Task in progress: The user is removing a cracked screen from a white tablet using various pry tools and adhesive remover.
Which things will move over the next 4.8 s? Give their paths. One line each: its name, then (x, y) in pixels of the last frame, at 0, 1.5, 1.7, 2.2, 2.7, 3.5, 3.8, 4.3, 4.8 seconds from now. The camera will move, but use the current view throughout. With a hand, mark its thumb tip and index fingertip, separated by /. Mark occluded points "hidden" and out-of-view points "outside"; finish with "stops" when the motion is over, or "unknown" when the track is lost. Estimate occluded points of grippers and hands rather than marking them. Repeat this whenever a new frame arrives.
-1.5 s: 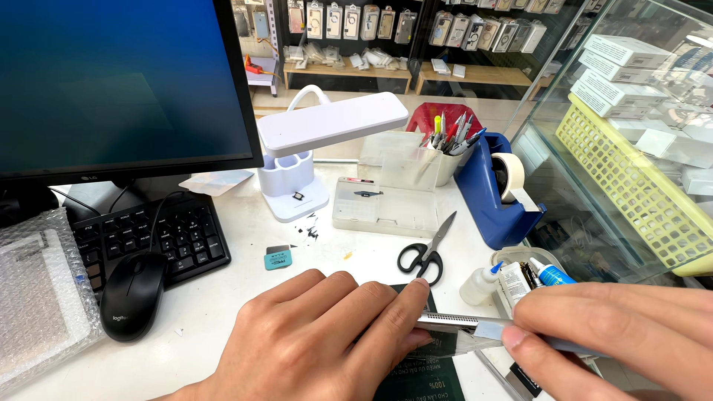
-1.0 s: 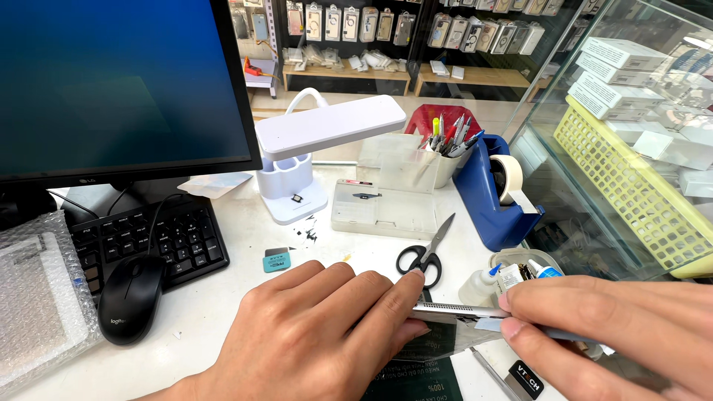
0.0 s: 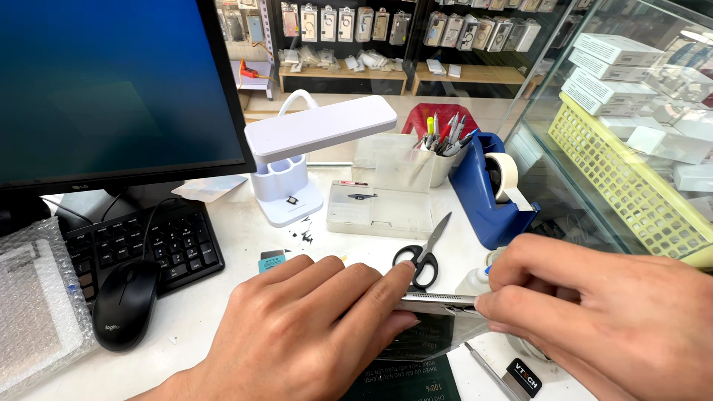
white tablet with cracked screen: (423, 332) (300, 284) (302, 283) (301, 284) (309, 285) (313, 277) (382, 316) (376, 309) (368, 326)
thin pry card with yellow GLASS print: hidden (471, 323) (467, 327) (449, 349) (450, 338) hidden hidden (505, 300) (461, 290)
left hand: (415, 308)/(401, 270) (478, 312)/(469, 301) (487, 322)/(482, 300) (485, 312)/(461, 309) (491, 338)/(468, 323) (456, 328)/(514, 268) (371, 296)/(346, 246) (365, 257)/(329, 235) (383, 285)/(328, 271)
right hand: (509, 314)/(504, 312) (449, 341)/(458, 352) (446, 343)/(450, 358) (442, 346)/(442, 349) (445, 348)/(437, 341) (438, 345)/(435, 338) (432, 342)/(435, 331) (502, 307)/(509, 289) (470, 303)/(464, 282)

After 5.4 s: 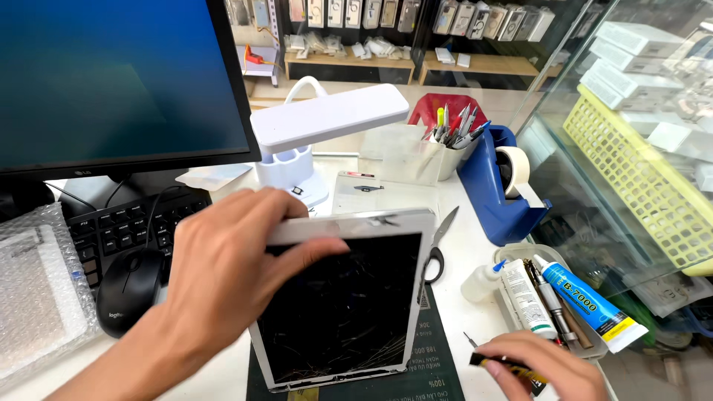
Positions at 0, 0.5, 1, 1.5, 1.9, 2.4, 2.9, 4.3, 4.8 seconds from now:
white tablet with cracked screen: (340, 306) (345, 334) (348, 355) (346, 356) (343, 353) (339, 353) (340, 349) stops
thin pry card with yellow GLASS print: (510, 370) (476, 375) (471, 370) stops
squeeze bottle with blue nozzle: (481, 284) (481, 284) (481, 284) (481, 284) (481, 284) (454, 280) (402, 279) (386, 281) (383, 281)
left hand: (342, 243)/(294, 225) (351, 268)/(327, 266) (351, 293)/(323, 288) (334, 311)/(309, 299) (325, 309)/(312, 298) (317, 305)/(308, 295) (318, 306)/(311, 293) (318, 304)/(313, 290) (319, 303)/(315, 289)
right hand: (482, 352)/(476, 348) (475, 364)/(472, 343) (493, 298)/(495, 291) (445, 276)/(444, 274) (470, 289)/(511, 251) (440, 290)/(436, 247) (392, 293)/(380, 265) (409, 275)/(375, 262) (401, 276)/(374, 260)

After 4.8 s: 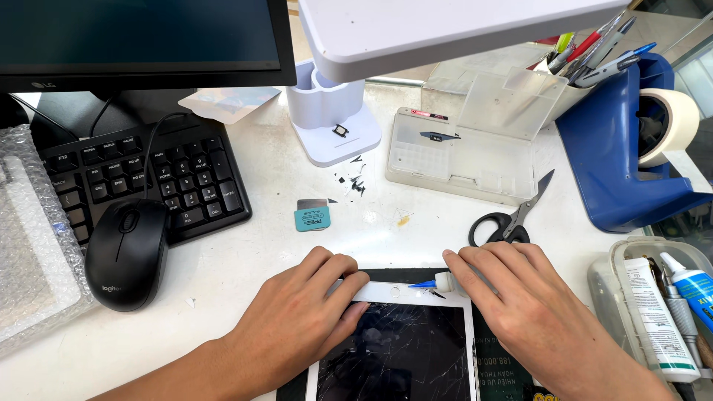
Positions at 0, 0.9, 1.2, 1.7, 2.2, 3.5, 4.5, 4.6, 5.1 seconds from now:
white tablet with cracked screen: (393, 359) (395, 362) (394, 366) (395, 400) (396, 397) (395, 379) (401, 398) (407, 394) outside
squeeze bottle with blue nozzle: (455, 282) (454, 282) (456, 281) (459, 286) (462, 285) (465, 282) (561, 285) (574, 286) (568, 291)
left hand: (364, 298)/(360, 279) (365, 300)/(360, 280) (366, 299)/(360, 280) (367, 303)/(359, 285) (368, 302)/(360, 285) (367, 300)/(359, 281) (383, 328)/(363, 283) (412, 398)/(376, 301) outside/(414, 330)
right hand: (480, 278)/(445, 252) (484, 277)/(447, 253) (484, 279)/(449, 254) (494, 275)/(454, 260) (499, 277)/(454, 258) (508, 280)/(460, 252) (539, 298)/(552, 261) (557, 298)/(574, 265) (589, 384)/(647, 314)

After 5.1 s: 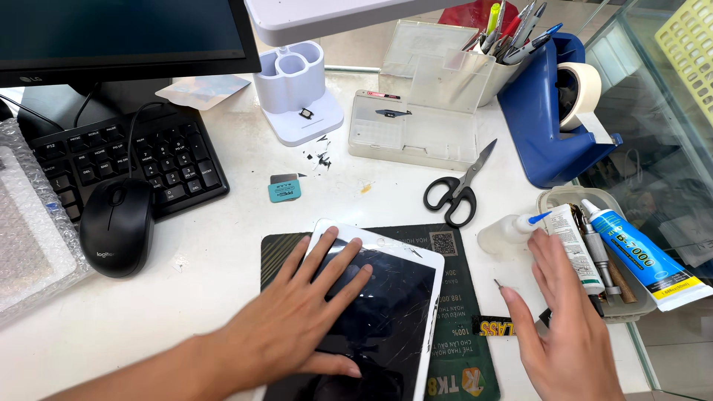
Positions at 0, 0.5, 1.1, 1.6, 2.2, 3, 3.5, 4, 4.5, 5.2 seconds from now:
white tablet with cracked screen: (348, 332) (319, 328) (335, 318) stops
silver precision craft knife: (501, 288) (519, 308) (484, 337) (456, 312) (450, 306) (448, 301) (448, 298) (453, 302) stops
left hand: (362, 373)/(370, 266) (363, 325)/(393, 245) (392, 308)/(407, 257) (390, 305)/(406, 255) (388, 304)/(405, 256) (389, 305)/(408, 258) (390, 306)/(413, 254) (429, 313)/(428, 274) (424, 315)/(427, 277) (426, 315)/(424, 279)
right hand: (507, 291)/(546, 230) (529, 311)/(522, 299) (484, 339)/(476, 314) (472, 320)/(458, 302) (471, 319)/(452, 304) (465, 314)/(447, 292) (462, 312)/(445, 290) (465, 316)/(455, 297) (471, 314)/(452, 295) (472, 315)/(454, 297)

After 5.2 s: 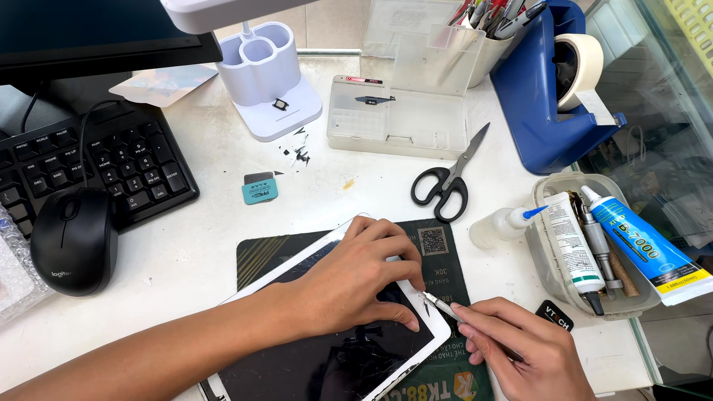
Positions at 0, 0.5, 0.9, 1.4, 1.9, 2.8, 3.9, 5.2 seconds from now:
silver precision craft knife: (452, 312) (460, 319) (466, 319) (467, 318) (467, 315) (473, 323) (471, 317) (450, 308)
left hand: (418, 329)/(416, 289) (417, 328)/(424, 280) (424, 322)/(418, 287) (427, 286)/(416, 279) (425, 286)/(411, 282) (418, 292)/(408, 285) (420, 285)/(411, 282) (364, 300)/(376, 265)
right hand: (468, 325)/(448, 307) (470, 331)/(455, 310) (473, 328)/(459, 308) (471, 323)/(458, 304) (470, 324)/(459, 305) (475, 329)/(465, 307) (475, 324)/(465, 304) (473, 320)/(452, 300)

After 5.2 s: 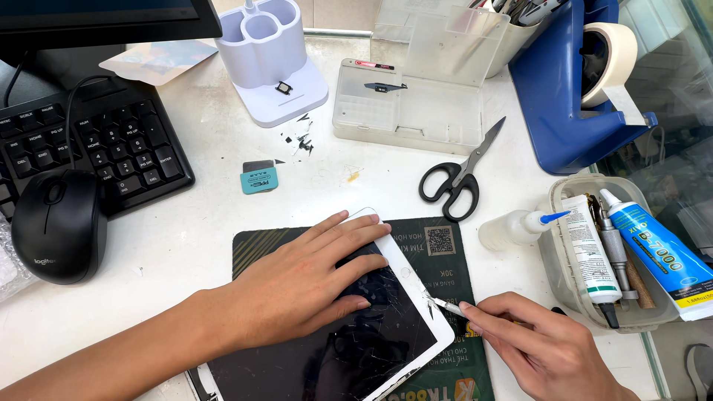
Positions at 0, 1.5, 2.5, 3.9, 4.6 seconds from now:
silver precision craft knife: (457, 311) (457, 316) (445, 302) (443, 300) (448, 295)
right hand: (480, 324)/(459, 303) (468, 325)/(449, 305) (460, 317)/(445, 295) (458, 315)/(444, 294) (458, 306)/(445, 290)

